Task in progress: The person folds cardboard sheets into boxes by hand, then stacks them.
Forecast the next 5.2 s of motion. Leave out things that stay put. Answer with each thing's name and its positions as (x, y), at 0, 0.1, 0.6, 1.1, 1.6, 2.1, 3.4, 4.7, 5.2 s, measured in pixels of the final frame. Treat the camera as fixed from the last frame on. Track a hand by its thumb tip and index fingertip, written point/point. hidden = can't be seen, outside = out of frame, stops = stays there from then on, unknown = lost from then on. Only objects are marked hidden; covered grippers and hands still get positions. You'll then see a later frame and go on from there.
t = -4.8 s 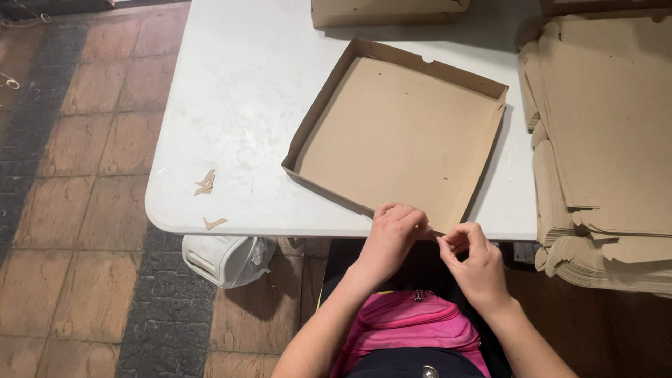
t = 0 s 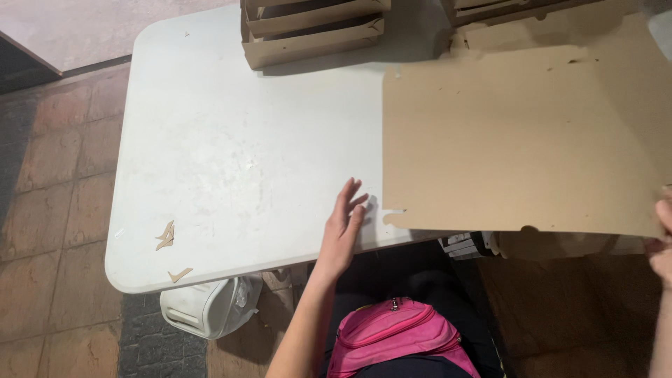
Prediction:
brown cardboard box sheet: hidden (478, 157) (347, 181) (332, 179) (331, 174) (332, 174) (334, 162) (332, 160) (341, 188)
left hand: (356, 207)/(342, 179) (360, 210)/(352, 184) (270, 254)/(257, 235) (406, 270)/(396, 236) (392, 252)/(395, 238) (384, 248)/(392, 236) (378, 269)/(369, 233) (285, 266)/(278, 260) (299, 265)/(302, 261)

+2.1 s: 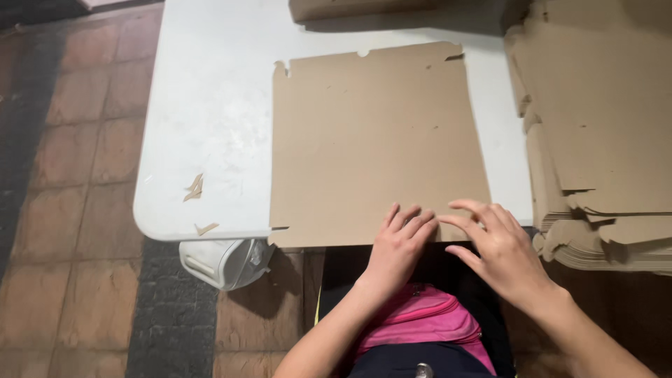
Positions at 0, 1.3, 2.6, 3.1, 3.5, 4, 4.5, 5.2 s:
brown cardboard box sheet: (376, 147) (379, 134) (378, 132) (387, 164) (407, 143) (402, 129) stops
left hand: (421, 234)/(432, 223) (410, 253)/(408, 216) (313, 236)/(308, 230) (333, 240)/(336, 237) (399, 231)/(402, 242) (369, 212)/(364, 221) (402, 212)/(415, 198) (352, 233)/(342, 202)
right hand: (460, 237)/(457, 204) (440, 211)/(449, 196) (422, 216)/(422, 208) (494, 192)/(486, 185) (454, 268)/(448, 241) (472, 213)/(464, 206) (457, 193)/(474, 188) (460, 198)/(477, 190)

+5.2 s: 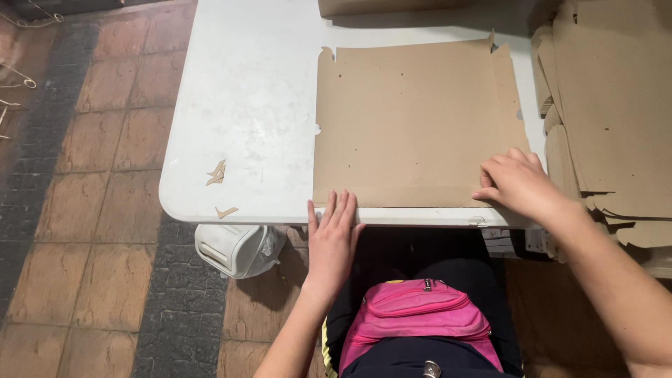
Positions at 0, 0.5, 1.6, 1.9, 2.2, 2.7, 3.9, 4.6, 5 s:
brown cardboard box sheet: (418, 124) (421, 122) (388, 144) (391, 136) (391, 131) (395, 133) (385, 131) (407, 152) (405, 154)
left hand: (366, 224)/(358, 194) (348, 207)/(339, 203) (401, 223)/(402, 225) (407, 212)/(400, 215) (420, 208)/(417, 197) (384, 236)/(378, 202) (359, 229)/(353, 226) (361, 268)/(326, 259) (349, 248)/(352, 246)
right hand: (474, 196)/(492, 190) (447, 203)/(446, 198) (448, 260)/(450, 232) (470, 213)/(472, 210) (458, 212)/(475, 201) (457, 215)/(479, 202) (438, 204)/(439, 186) (490, 224)/(496, 214) (500, 242)/(509, 215)

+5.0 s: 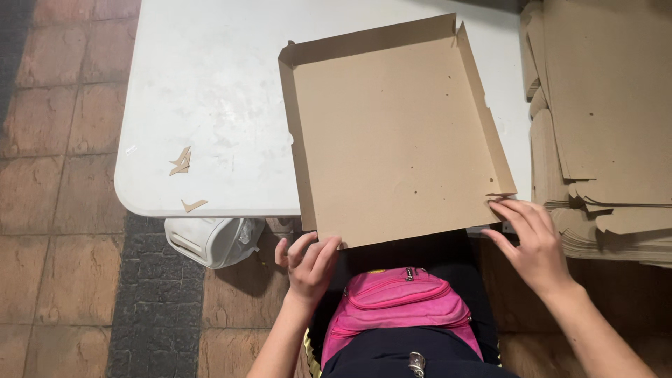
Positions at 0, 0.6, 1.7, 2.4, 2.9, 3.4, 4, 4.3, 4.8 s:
brown cardboard box sheet: (391, 139) (389, 127) (395, 98) (386, 96) (392, 94) (396, 117) (374, 120) (325, 126) (330, 124)
left hand: (332, 240)/(336, 238) (335, 220)/(331, 234) (345, 177)/(331, 179) (374, 220)/(361, 179) (295, 205)/(322, 166) (370, 219)/(360, 215) (402, 222)/(390, 226) (394, 205)/(383, 208) (399, 208)/(393, 210)
right hand: (486, 230)/(497, 202) (481, 210)/(482, 191) (464, 170)/(478, 173) (460, 166)/(474, 160) (437, 192)/(422, 164) (447, 201)/(440, 190) (430, 245)/(422, 217) (433, 212)/(424, 200) (424, 208)/(421, 207)

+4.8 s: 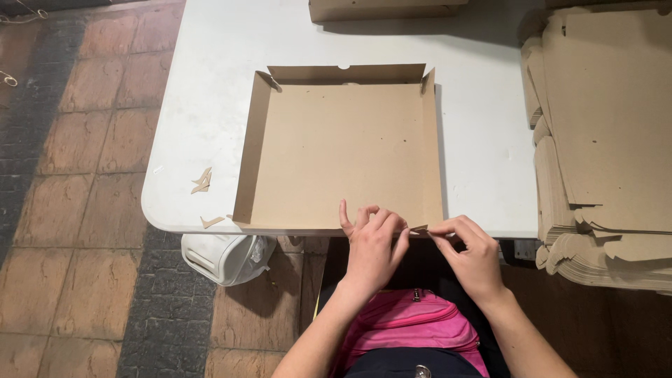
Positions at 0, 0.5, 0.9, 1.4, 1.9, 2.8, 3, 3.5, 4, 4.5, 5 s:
brown cardboard box sheet: (342, 149) (341, 148) (346, 146) (343, 145) (385, 139) (388, 130) (387, 130) (387, 131) (384, 129) (384, 130) (386, 146)
left hand: (407, 230)/(401, 231) (410, 231)/(406, 230) (410, 230)/(405, 231) (411, 229)/(407, 230) (315, 216)/(317, 224) (428, 222)/(419, 222) (428, 220)/(419, 221) (425, 226)/(420, 224) (423, 220)/(418, 220) (408, 225)/(413, 214) (348, 232)/(342, 224)
right hand: (432, 231)/(429, 229) (427, 230)/(430, 233) (426, 233)/(433, 229) (442, 232)/(441, 210) (477, 223)/(468, 208) (441, 248)/(446, 245) (441, 241)/(442, 234) (446, 232)/(444, 229) (441, 228)/(451, 230) (445, 226)/(451, 222) (481, 206)/(474, 193)

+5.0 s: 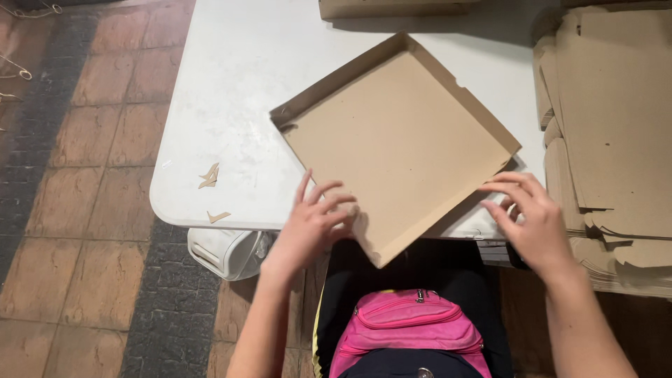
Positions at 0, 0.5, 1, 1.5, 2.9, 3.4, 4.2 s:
brown cardboard box sheet: (394, 145) (382, 138) (383, 140) (382, 139) (378, 130) stops
left hand: (354, 230)/(348, 222) (441, 229)/(431, 225) (439, 221)/(428, 221) (442, 225)/(431, 225) (337, 221)/(330, 220) (428, 222)/(418, 221) (431, 211)/(422, 212)
right hand: (488, 207)/(482, 193) (464, 237)/(459, 222) (477, 239)/(474, 234) (466, 232)/(463, 230) (487, 195)/(488, 181) (445, 230)/(440, 214) (462, 230)/(458, 225)

